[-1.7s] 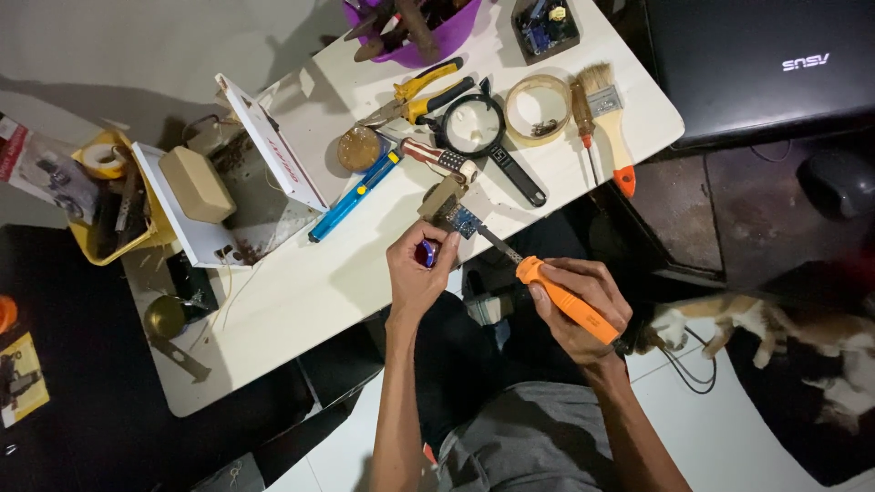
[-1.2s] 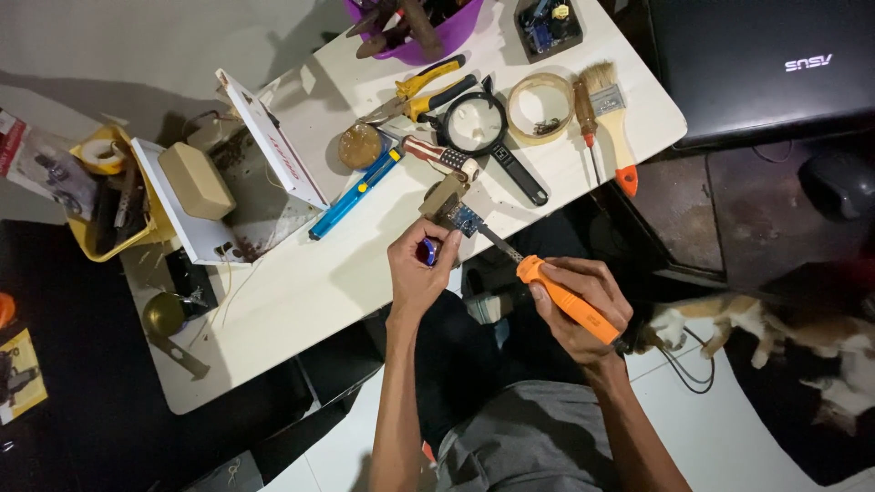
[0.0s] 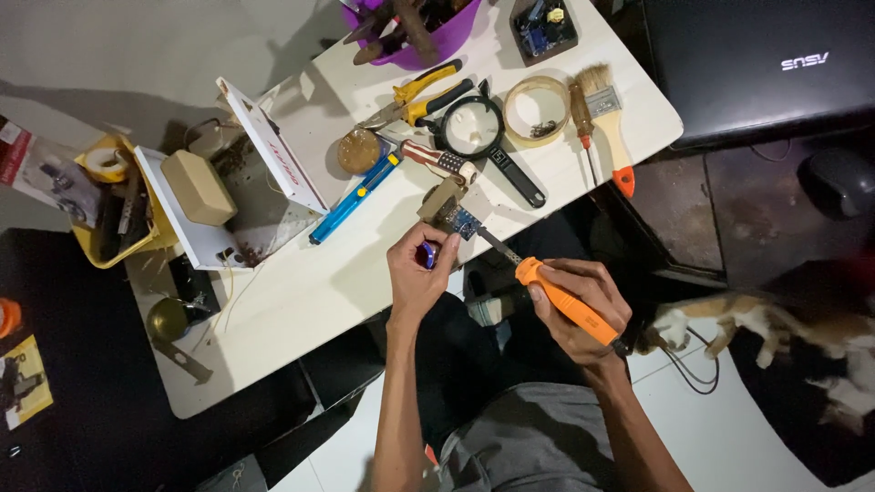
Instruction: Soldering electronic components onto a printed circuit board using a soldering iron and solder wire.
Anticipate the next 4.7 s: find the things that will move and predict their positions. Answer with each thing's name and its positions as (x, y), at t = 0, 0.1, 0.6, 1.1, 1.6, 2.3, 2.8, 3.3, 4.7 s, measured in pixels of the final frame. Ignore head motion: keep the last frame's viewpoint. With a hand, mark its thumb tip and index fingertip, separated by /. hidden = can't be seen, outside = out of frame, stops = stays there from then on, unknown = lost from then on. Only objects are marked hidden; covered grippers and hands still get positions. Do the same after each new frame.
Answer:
orange-handled soldering iron: (545, 284) (545, 284) (546, 283) (545, 285) (547, 285) (547, 286) (591, 265) (599, 253) (595, 260)
purple solder wire tube: (428, 254) (428, 254) (426, 254) (427, 254) (427, 255) (427, 255) (418, 254) (399, 253) (405, 255)
left hand: (458, 236)/(452, 250) (458, 235)/(452, 249) (457, 235)/(451, 249) (458, 236)/(451, 248) (457, 235)/(452, 247) (459, 235)/(452, 248) (443, 231)/(444, 247) (424, 225)/(408, 212) (436, 225)/(417, 230)
right hand: (531, 279)/(544, 268) (530, 280)/(542, 268) (532, 278)/(543, 267) (530, 280)/(543, 269) (532, 281)/(544, 270) (532, 280)/(542, 269) (588, 265)/(593, 261) (615, 255)/(607, 245) (601, 266)/(605, 241)

